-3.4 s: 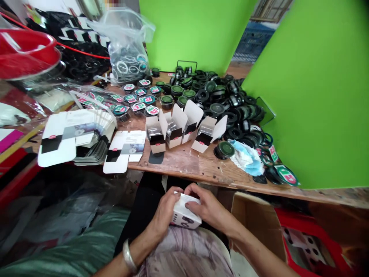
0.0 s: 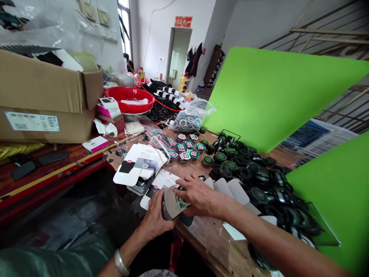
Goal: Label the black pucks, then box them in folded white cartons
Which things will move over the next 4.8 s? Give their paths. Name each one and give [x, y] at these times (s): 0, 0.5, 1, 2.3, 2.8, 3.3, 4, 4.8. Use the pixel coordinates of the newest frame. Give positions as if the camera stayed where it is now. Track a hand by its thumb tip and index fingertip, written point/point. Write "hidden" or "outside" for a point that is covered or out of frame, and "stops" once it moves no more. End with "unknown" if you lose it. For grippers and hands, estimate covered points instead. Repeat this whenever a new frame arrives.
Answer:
white folding carton: [172, 205] [169, 206] [174, 197] [236, 227] stops
white folding carton: [135, 165] [135, 165] [135, 165] [135, 165] [140, 163] [138, 163] [174, 235] [174, 255]
labelled black puck in wrapper: [181, 202] [173, 200] [166, 199] [229, 227] stops
left hand: [174, 215]/[168, 189] [174, 216]/[168, 191] [162, 210]/[160, 192] [178, 207]/[181, 201] [135, 168]/[122, 154] [133, 174]/[123, 156] [162, 241]/[164, 231] outside/[184, 239]
right hand: [184, 212]/[175, 194] [171, 199]/[163, 188] [160, 214]/[159, 213] unknown

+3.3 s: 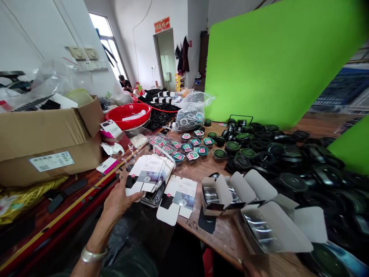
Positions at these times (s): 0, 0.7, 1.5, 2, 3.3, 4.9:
white folding carton: [144, 175] [191, 248] [189, 274] [179, 249] outside hidden
left hand: [140, 189]/[129, 172] [178, 258]/[181, 245] outside/[201, 253] [190, 271]/[181, 244] [183, 261]/[190, 245] unknown
right hand: [232, 238]/[231, 227] [221, 239]/[208, 234] outside [195, 253]/[197, 226] [193, 268]/[189, 264] [213, 167]/[216, 166]

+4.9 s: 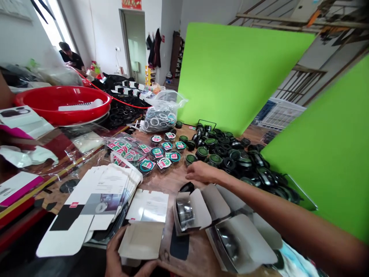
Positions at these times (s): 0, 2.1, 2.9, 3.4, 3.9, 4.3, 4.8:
labelled black puck in wrapper: [164, 164] [164, 164] [161, 163] [165, 172] [167, 174] [167, 175] [162, 178]
right hand: [188, 178]/[191, 178] [306, 257]/[305, 236] [166, 169]/[159, 161] [171, 183]/[164, 167] [166, 192]/[168, 172] [171, 191]/[166, 170] [162, 190]/[163, 171]

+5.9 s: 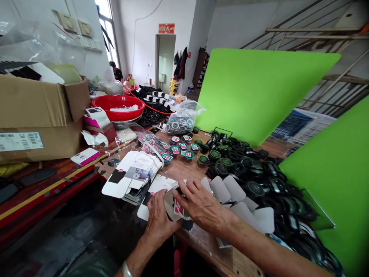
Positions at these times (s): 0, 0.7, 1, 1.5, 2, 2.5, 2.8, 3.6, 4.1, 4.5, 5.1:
white folding carton: [173, 206] [170, 197] [173, 195] [171, 194] [172, 193] [171, 197] [170, 198] [167, 201] [172, 201] [175, 169] [195, 168]
labelled black puck in wrapper: [179, 206] [169, 197] [168, 197] [167, 196] [166, 196] [165, 199] [165, 199] [161, 204] [170, 205] [176, 172] [196, 172]
left hand: [178, 213]/[167, 191] [175, 208]/[164, 189] [174, 204]/[166, 189] [174, 201]/[165, 186] [171, 207]/[161, 189] [174, 212]/[159, 192] [171, 211]/[161, 195] [171, 217]/[167, 193] [167, 211]/[165, 195] [181, 177]/[169, 168] [167, 205]/[163, 192]
right hand: [184, 202]/[174, 191] [169, 210]/[166, 198] [169, 199]/[161, 188] [160, 202]/[160, 179] [165, 208]/[166, 208] [172, 209]/[172, 212] [166, 211]/[166, 215] [171, 209]/[170, 211] [170, 227]/[163, 213] [207, 251]/[197, 232] [191, 262]/[182, 250]

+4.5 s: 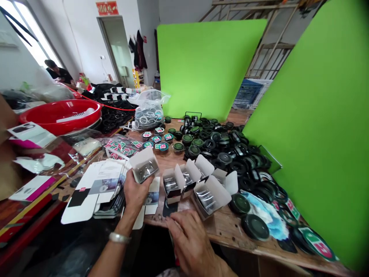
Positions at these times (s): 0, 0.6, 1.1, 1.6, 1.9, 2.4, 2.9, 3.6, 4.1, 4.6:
white folding carton: [145, 166] [169, 158] stops
white folding carton: [150, 199] [150, 199] [141, 199] [121, 239] [140, 249] [131, 266] [128, 243] [134, 256] [138, 266] [125, 243]
labelled black puck in wrapper: [146, 170] [169, 162] stops
left hand: [152, 173]/[139, 167] [147, 204]/[142, 193] [121, 225]/[136, 210] [109, 255]/[114, 229] [145, 258]/[144, 259] outside/[149, 235] [147, 256]/[135, 233] [133, 237]/[143, 233] [141, 250]/[149, 236] [132, 212]/[135, 215]
right hand: [181, 235]/[168, 222] [177, 247]/[166, 241] [165, 234]/[159, 228] [147, 238]/[139, 235] [156, 225]/[155, 206] [144, 250]/[149, 258] [147, 231]/[145, 215] [153, 243]/[146, 241] [150, 254]/[149, 248] [151, 249]/[132, 253]

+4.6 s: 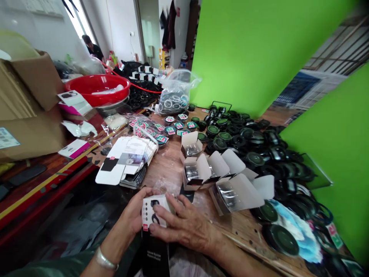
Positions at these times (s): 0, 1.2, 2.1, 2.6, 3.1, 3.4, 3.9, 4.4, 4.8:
white folding carton: [157, 215] hidden hidden [169, 192] stops
labelled black puck in wrapper: [162, 139] [156, 137] [174, 162] [172, 186] [166, 187] [167, 188] [166, 188] [163, 188] [164, 186]
right hand: [171, 225]/[156, 224] [159, 139]/[157, 139] [178, 173]/[166, 153] [177, 190]/[170, 188] [175, 188]/[165, 187] [168, 181]/[163, 178] [165, 179]/[162, 176] [172, 186]/[147, 178] [168, 186]/[155, 181]

